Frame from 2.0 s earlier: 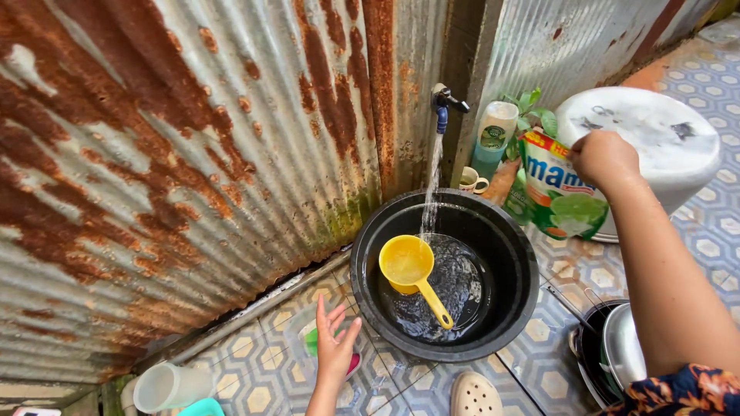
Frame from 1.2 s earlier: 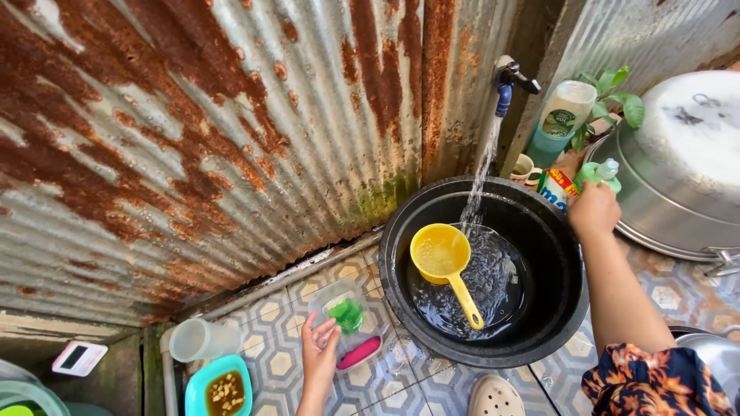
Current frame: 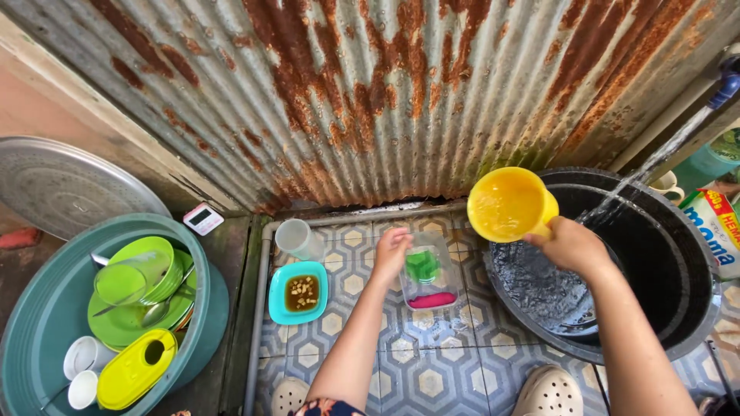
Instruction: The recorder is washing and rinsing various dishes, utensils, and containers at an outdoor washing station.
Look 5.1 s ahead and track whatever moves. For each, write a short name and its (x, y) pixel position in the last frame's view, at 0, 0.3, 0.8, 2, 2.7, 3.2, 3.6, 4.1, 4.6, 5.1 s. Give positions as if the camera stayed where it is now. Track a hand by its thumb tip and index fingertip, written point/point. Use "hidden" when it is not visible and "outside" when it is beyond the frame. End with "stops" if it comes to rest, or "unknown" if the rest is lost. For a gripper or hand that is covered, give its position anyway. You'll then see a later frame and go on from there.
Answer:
yellow water dipper: (510, 206) (479, 216) (460, 213) (588, 246) (557, 247) stops
clear plastic tub with sponges: (427, 272) (432, 274) (432, 282) (434, 271) (442, 272) stops
stack of lime green bowls: (145, 268) (145, 268) (145, 268) (145, 268) (145, 268) (145, 268) (131, 267) (114, 237) (316, 224) (366, 246)
clear drinking glass: (125, 281) (125, 281) (125, 281) (125, 281) (125, 281) (125, 281) (116, 281) (81, 260) (265, 222) (321, 242)
left hand: (409, 236)/(408, 229) (435, 243)/(441, 240) (440, 257)/(435, 254) (410, 279)/(412, 264) (294, 240)/(285, 229) (93, 291)/(105, 293) (80, 281)/(86, 277) (121, 282)/(73, 232) (275, 237)/(257, 201) (333, 259)/(315, 229)
right hand: (526, 237)/(548, 237) (495, 248)/(515, 242) (476, 253)/(495, 247) (571, 273)/(576, 277) (357, 243)/(356, 233) (181, 264)/(190, 267) (161, 268)/(158, 262) (172, 234)/(171, 221) (343, 231)/(341, 220) (387, 253)/(388, 242)

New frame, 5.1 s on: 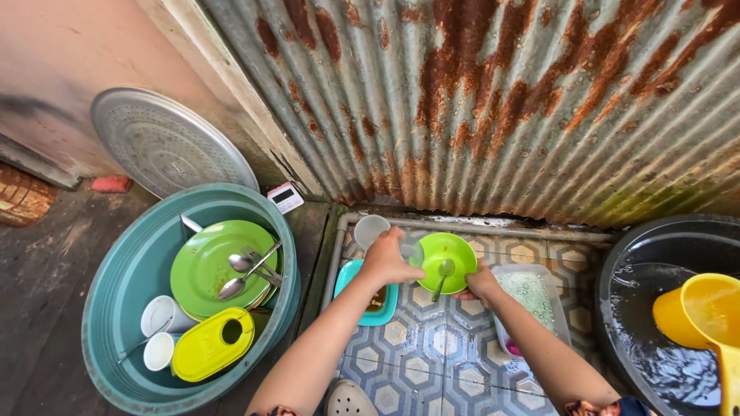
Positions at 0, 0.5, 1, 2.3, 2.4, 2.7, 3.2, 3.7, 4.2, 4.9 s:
clear plastic tub with sponges: (530, 306) (530, 306) (530, 306) (543, 317) (548, 315) (516, 312) stops
stack of lime green bowls: (444, 262) (445, 258) (444, 256) (427, 256) stops
clear drinking glass: (407, 252) (396, 252) (400, 245) (382, 245) stops
pitcher with yellow lid: (213, 344) (213, 344) (213, 344) (213, 344) (213, 344) (222, 337) (175, 328) (404, 220) (496, 238) (498, 243)
left hand: (420, 274)/(401, 237) (411, 269)/(387, 238) (418, 262)/(396, 229) (207, 302)/(195, 277) (197, 360)/(193, 308) (211, 376)/(207, 305) (179, 372)/(155, 283) (312, 300)/(301, 212) (351, 243)/(346, 207) (172, 301)/(161, 282)
right hand: (463, 273)/(463, 261) (463, 269)/(461, 261) (452, 278)/(448, 280) (508, 306)/(511, 269) (516, 303)/(520, 269) (390, 271)/(396, 249) (205, 356)/(149, 284) (440, 255)/(423, 177) (514, 262)/(516, 213) (410, 227)/(408, 200)

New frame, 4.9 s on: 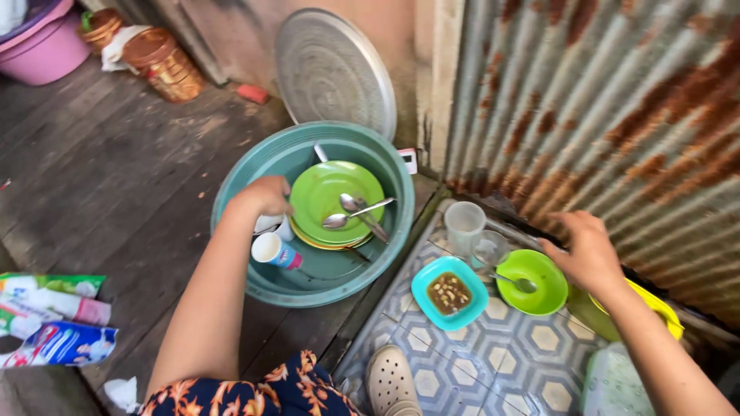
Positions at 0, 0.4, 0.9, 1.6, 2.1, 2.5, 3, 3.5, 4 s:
blue and pink paper cup: (274, 251) (274, 251) (264, 245) (394, 204) (613, 317) (582, 322) (570, 320) (568, 316) (566, 311)
white mug: (269, 223) (269, 223) (265, 211) (267, 205) (479, 254) (526, 332) (536, 342) (537, 335) (537, 335)
metal teaspoon: (249, 233) (249, 233) (266, 217) hidden hidden (490, 312) (497, 325) (517, 330) (517, 330)
left hand: (292, 214)/(287, 195) (245, 216)/(241, 199) (261, 222)/(260, 195) (267, 224)/(262, 182) (456, 280)/(486, 229) (510, 355)/(535, 316) (530, 340)/(545, 325) (512, 248)/(502, 233) (275, 190)/(261, 197)
right hand: (541, 246)/(551, 220) (305, 253)/(305, 227) (272, 263)/(257, 224) (397, 222)/(407, 172) (613, 330)/(639, 302) (573, 340)/(589, 306) (571, 341)/(573, 304) (546, 304)/(556, 273) (384, 228)/(386, 223)

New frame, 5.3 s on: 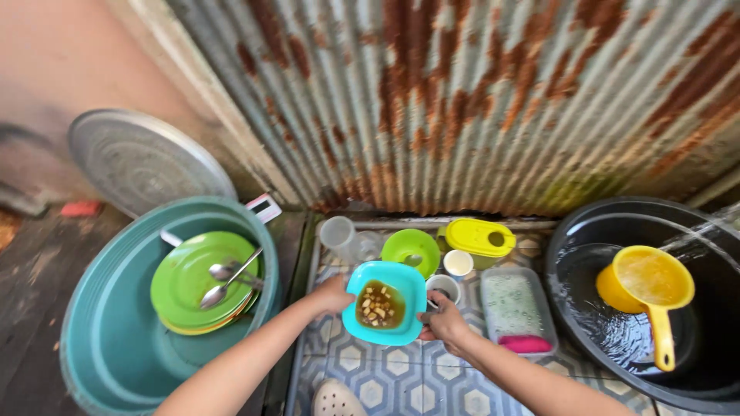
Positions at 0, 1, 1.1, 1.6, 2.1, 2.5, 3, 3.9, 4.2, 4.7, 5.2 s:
turquoise square bowl: (385, 303) (456, 235) (429, 245) (430, 254) (416, 239) stops
stack of green and yellow plates with cutlery: (206, 281) (206, 281) (206, 281) (206, 281) (206, 281) (200, 279) (189, 283) (354, 277) (377, 319) (367, 317) (368, 309)
left hand: (353, 296)/(347, 280) (423, 224)/(416, 230) (384, 232)/(371, 234) (197, 240)/(203, 239) (160, 276)/(150, 295) (158, 281)/(177, 282) (145, 286)/(161, 284) (301, 271)/(319, 272) (335, 312)/(347, 315) (333, 310)/(337, 309) (344, 295)/(338, 302)
right hand: (418, 313)/(418, 295) (493, 250)/(488, 249) (463, 258)/(461, 252) (446, 254)/(462, 257) (226, 275)/(231, 269) (229, 258)/(232, 261) (225, 273)/(229, 273) (399, 262)/(402, 256) (413, 312)/(429, 297) (397, 317)/(413, 299) (399, 306)/(403, 292)

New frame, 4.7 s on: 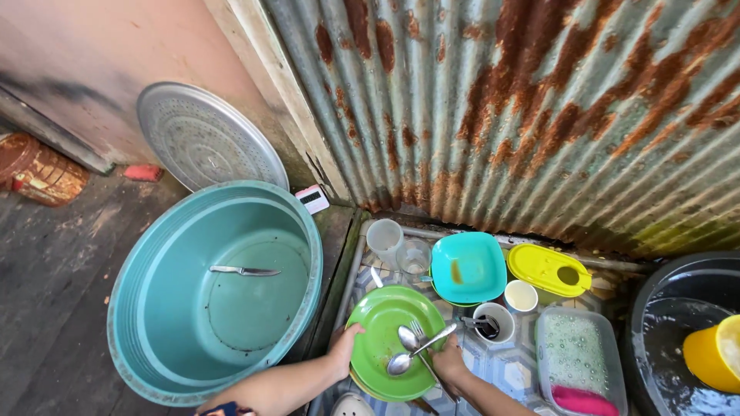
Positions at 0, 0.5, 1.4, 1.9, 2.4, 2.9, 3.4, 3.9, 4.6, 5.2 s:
yellow water dipper: (717, 354) (717, 354) (717, 354) (717, 354) (717, 354) (717, 354) (715, 364) outside (573, 289) (553, 300)
steel table knife: (245, 272) (245, 272) (244, 276) (230, 248) (411, 312) (394, 316) (400, 318) (411, 320) stops
left hand: (363, 328)/(366, 327) (377, 314)/(367, 318) (225, 274)/(230, 260) (233, 255)/(231, 252) (396, 337)/(397, 327) (387, 336)/(378, 323) (410, 314)/(396, 309) (468, 280)/(462, 269) (494, 319)/(499, 311) (479, 329)/(484, 321)
right hand: (429, 349)/(448, 331) (433, 338)/(439, 323) (295, 273)/(288, 269) (362, 257)/(359, 253) (546, 299)/(543, 294) outside (709, 383)/(701, 391) outside (608, 333)/(639, 340) (589, 339)/(620, 338)

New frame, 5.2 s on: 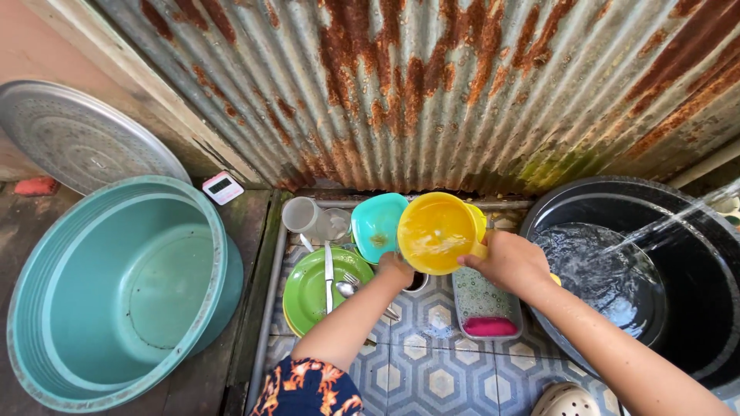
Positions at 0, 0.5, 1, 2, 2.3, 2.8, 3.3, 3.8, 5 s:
yellow water dipper: (439, 233) (429, 229) (432, 223) (436, 238) (434, 242) (441, 239) (570, 220) (648, 217) (613, 198)
white mug: (416, 280) (416, 280) (416, 280) (409, 278) (414, 282) (415, 281) (460, 229) (507, 202) (483, 211)
metal teaspoon: hidden (326, 283) (326, 288) (316, 302) stops
left hand: (403, 274)/(408, 266) (336, 283)/(328, 280) (328, 303)/(325, 281) (411, 295)/(402, 263) (415, 296)/(400, 259) (416, 301)/(415, 253) (465, 249)/(461, 204) (510, 180)/(507, 189) (486, 189)/(490, 200)
right hand: (458, 261)/(488, 254) (450, 257)/(484, 253) (454, 251)/(482, 251) (455, 267)/(485, 259) (454, 269)/(483, 263) (461, 267)/(493, 266) (584, 259)/(617, 269) (657, 255)/(675, 283) (614, 224)/(634, 250)

